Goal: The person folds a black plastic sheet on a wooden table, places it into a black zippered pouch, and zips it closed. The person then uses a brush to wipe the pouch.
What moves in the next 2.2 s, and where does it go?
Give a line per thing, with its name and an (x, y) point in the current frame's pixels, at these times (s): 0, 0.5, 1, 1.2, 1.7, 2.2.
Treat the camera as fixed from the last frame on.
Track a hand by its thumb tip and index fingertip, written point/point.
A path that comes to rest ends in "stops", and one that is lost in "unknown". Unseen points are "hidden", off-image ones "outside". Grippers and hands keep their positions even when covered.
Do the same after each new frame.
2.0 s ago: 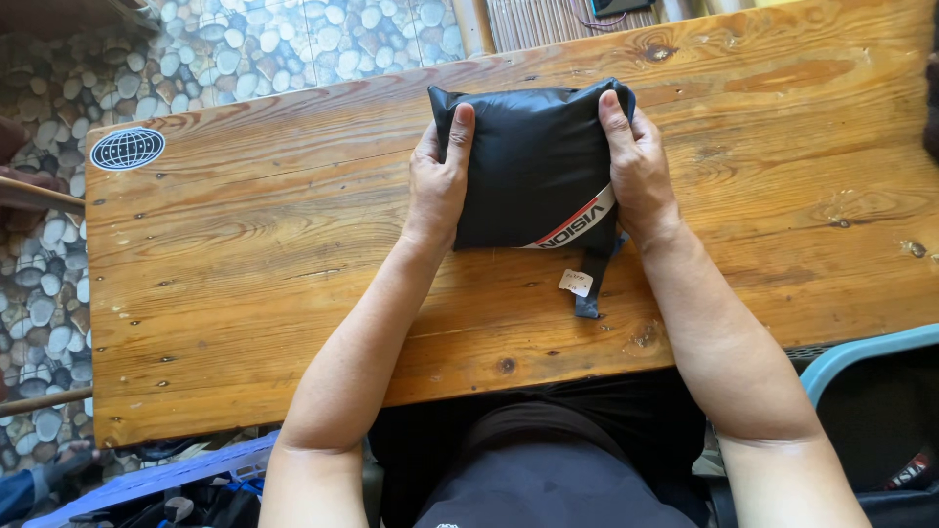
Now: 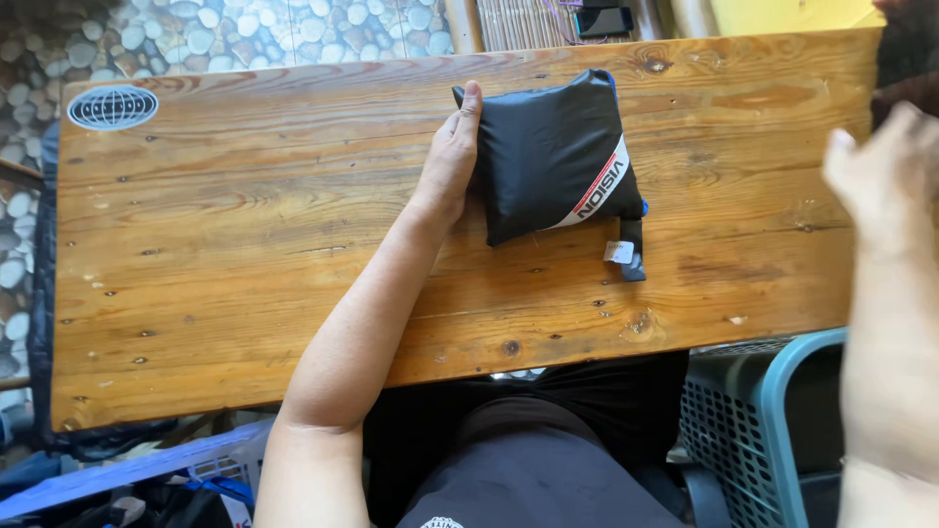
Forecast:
black zippered VISION pouch: (552, 157) (551, 159) (542, 159) (548, 155) (550, 154) (608, 217)
brown feather duster brush: (908, 70) (851, 124) (581, 177) (688, 166) (635, 183) (714, 194)
left hand: (477, 86)/(503, 118) (465, 86)/(506, 95) (453, 98)/(493, 103) (456, 86)/(512, 106) (527, 121)/(511, 105) (552, 234)/(596, 244)
right hand: (839, 134)/(905, 116) (832, 184)/(850, 192) (659, 310)/(656, 255) (694, 293)/(706, 242) (718, 311)/(724, 268) (765, 352)/(756, 321)

